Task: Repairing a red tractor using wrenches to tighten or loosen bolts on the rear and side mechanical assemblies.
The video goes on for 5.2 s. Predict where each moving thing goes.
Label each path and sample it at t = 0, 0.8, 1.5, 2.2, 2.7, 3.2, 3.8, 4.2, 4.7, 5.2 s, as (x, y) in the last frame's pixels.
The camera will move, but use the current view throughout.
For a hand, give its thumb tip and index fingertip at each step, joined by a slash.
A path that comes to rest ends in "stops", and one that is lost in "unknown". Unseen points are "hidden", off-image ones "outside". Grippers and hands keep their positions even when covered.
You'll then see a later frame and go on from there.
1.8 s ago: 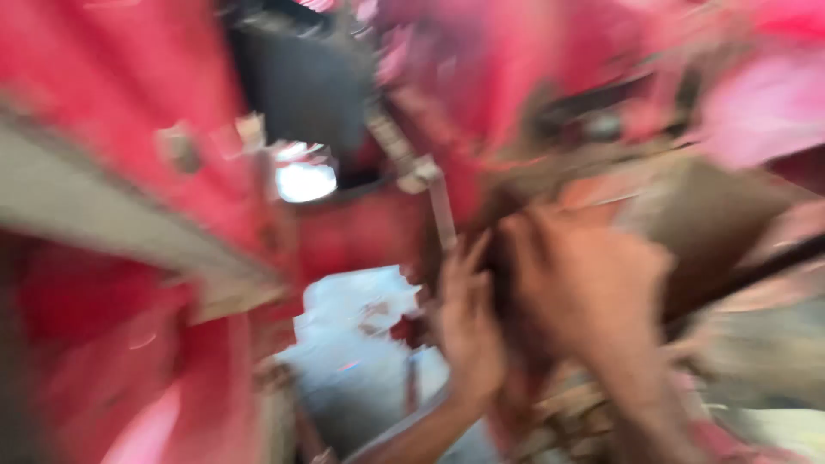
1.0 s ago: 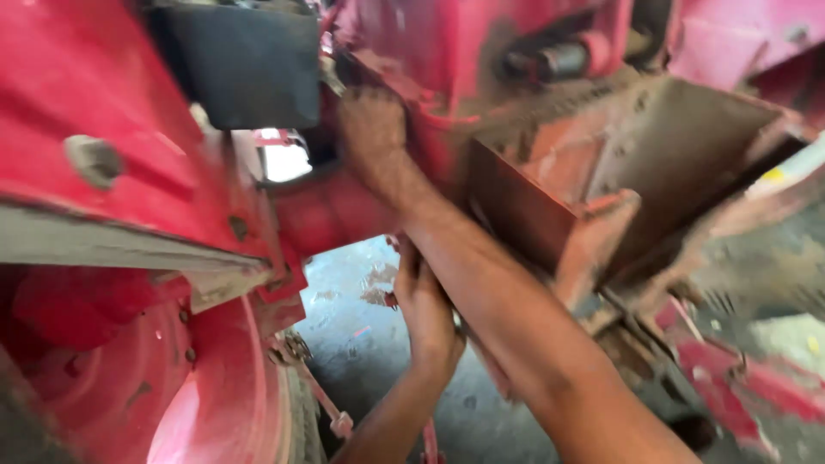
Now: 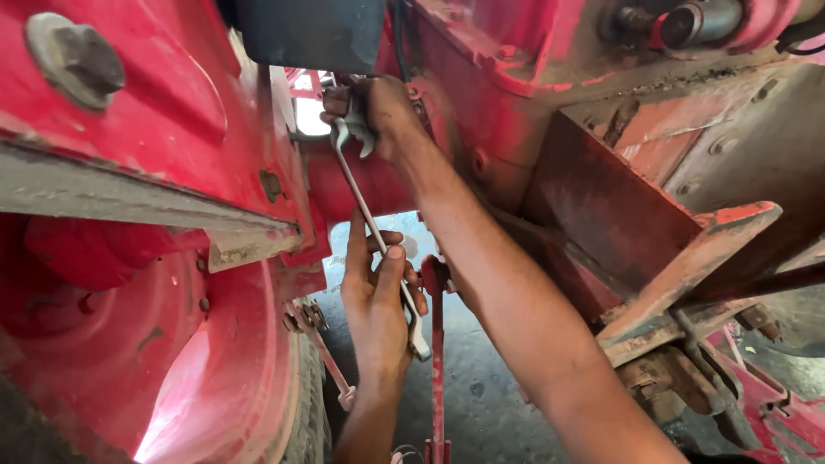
long offset ring spanner: (379, 240) (374, 262) (345, 243) (318, 214) (312, 199) (314, 207) (310, 195) (315, 215) (308, 204) (309, 202)
open-ended wrench: (353, 108) (349, 99) (353, 98) (352, 103) (344, 103) (346, 113) (343, 114) (341, 118) stops
left hand: (396, 249)/(363, 208) (377, 262)/(391, 263) (344, 262)/(336, 240) (302, 237)/(283, 226) (282, 218)/(232, 207) (300, 216)/(255, 207) (281, 216)/(219, 209) (301, 228)/(251, 224) (289, 233)/(245, 219) (287, 234)/(241, 216)
right hand: (354, 85)/(339, 82) (343, 52)/(331, 64) (347, 52)/(348, 66) (352, 57)/(348, 74) (338, 62)/(330, 77) (346, 87)/(355, 66) (344, 106)/(361, 91) (343, 92)/(359, 65) (340, 83)/(353, 67) (342, 80)/(335, 78)

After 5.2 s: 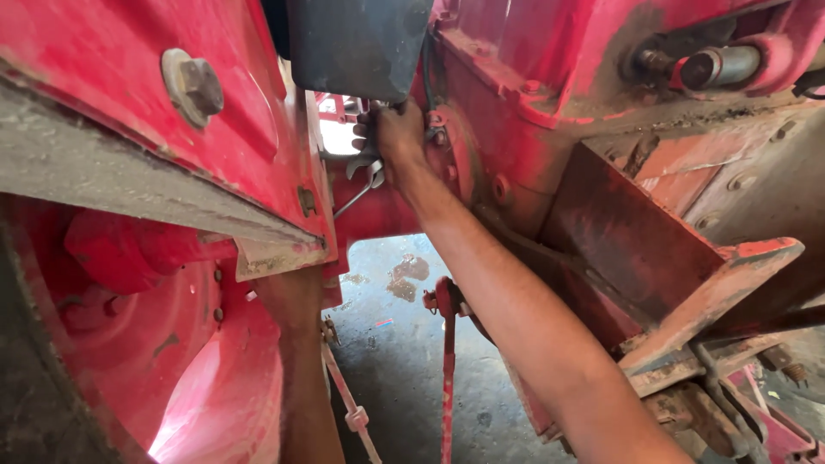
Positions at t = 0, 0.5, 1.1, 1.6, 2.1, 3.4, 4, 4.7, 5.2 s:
long offset ring spanner: (338, 213) (335, 212) (336, 215) (341, 226) (344, 234) (404, 275) (394, 347) (416, 307) (412, 267)
open-ended wrench: (370, 142) (372, 135) (374, 133) (380, 129) (381, 137) (404, 114) (374, 142) (420, 126) (404, 156)
left hand: (315, 242)/(275, 223) (321, 237)/(288, 223) (315, 243)/(292, 230) (306, 268)/(288, 265) (307, 275)/(297, 281) (397, 315)/(396, 311) (388, 374)/(384, 382) (435, 348)/(439, 344) (442, 299)/(446, 291)
right hand: (376, 102)/(369, 100) (384, 80)/(380, 83) (380, 82)/(372, 89) (384, 81)/(380, 89) (392, 84)/(381, 98) (417, 140)/(421, 122) (379, 129)/(362, 135) (406, 117)/(410, 131) (400, 106)/(393, 104)

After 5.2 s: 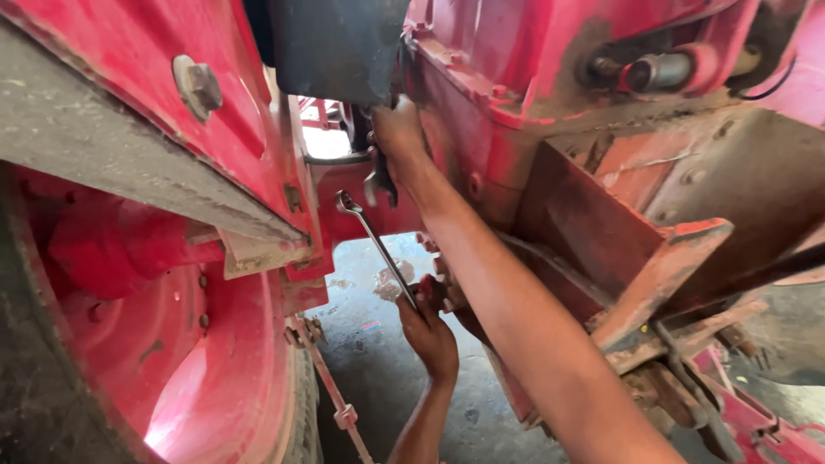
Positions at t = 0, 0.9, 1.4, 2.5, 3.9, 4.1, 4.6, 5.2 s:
open-ended wrench: (380, 157) (361, 124) (347, 122) (361, 114) (362, 122) (320, 109) (394, 110) (393, 44)
right hand: (375, 110)/(369, 108) (360, 56)/(347, 63) (361, 48)/(352, 52) (364, 61)/(352, 68) (359, 68)/(353, 77) (356, 47)/(341, 49) (365, 56)/(368, 67) (371, 52)/(373, 60)

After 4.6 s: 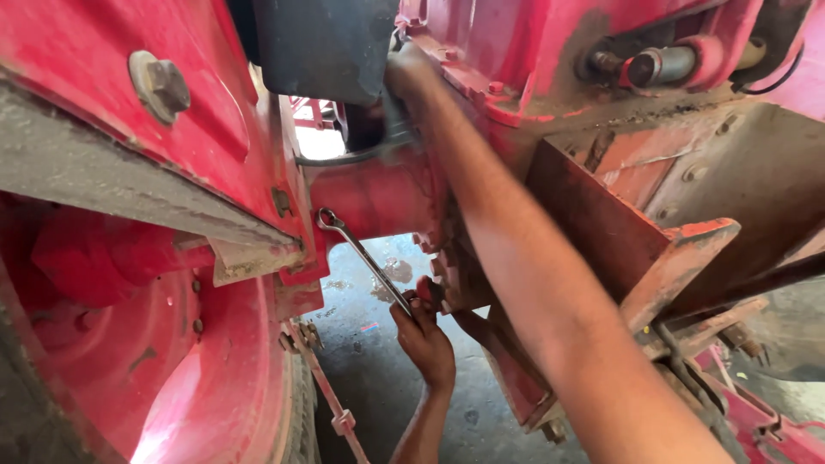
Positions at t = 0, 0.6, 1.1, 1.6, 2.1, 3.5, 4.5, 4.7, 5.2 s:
long offset ring spanner: (376, 271) (377, 273) (380, 283) (469, 317) (452, 266) (437, 250) stops
open-ended wrench: (394, 113) (392, 45) (381, 165) (474, 221) (474, 190) stops
left hand: (415, 301)/(419, 295) (416, 304)/(421, 299) (419, 315)/(418, 311) (401, 249)/(401, 231) (390, 61)/(379, 49) (378, 75)/(377, 72) (386, 81)/(381, 83) (363, 90)/(359, 83) (390, 67)/(378, 66)
right hand: (364, 58)/(367, 70) (369, 54)/(372, 62) (372, 176)/(387, 158) (463, 232)/(462, 238) (455, 198)/(448, 209) (450, 189)/(440, 192) (451, 190)/(441, 198) stops

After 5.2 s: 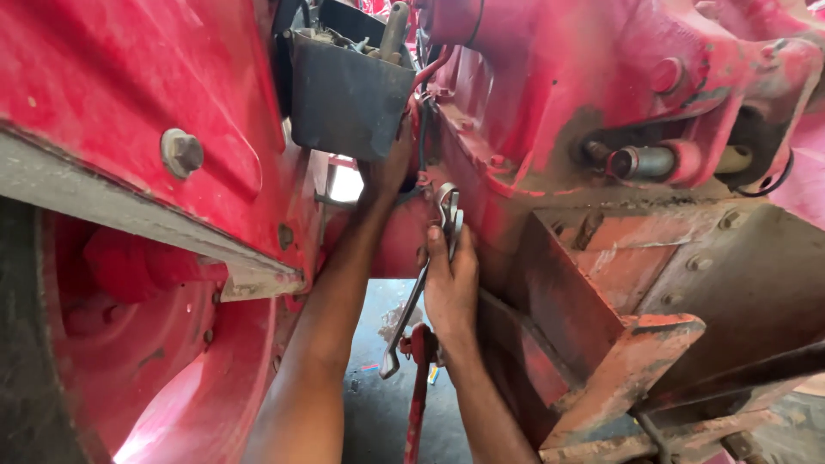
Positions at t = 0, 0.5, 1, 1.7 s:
left hand: (407, 114)/(398, 112) (409, 108)/(390, 97) (409, 104)/(397, 96) (416, 109)/(402, 98)

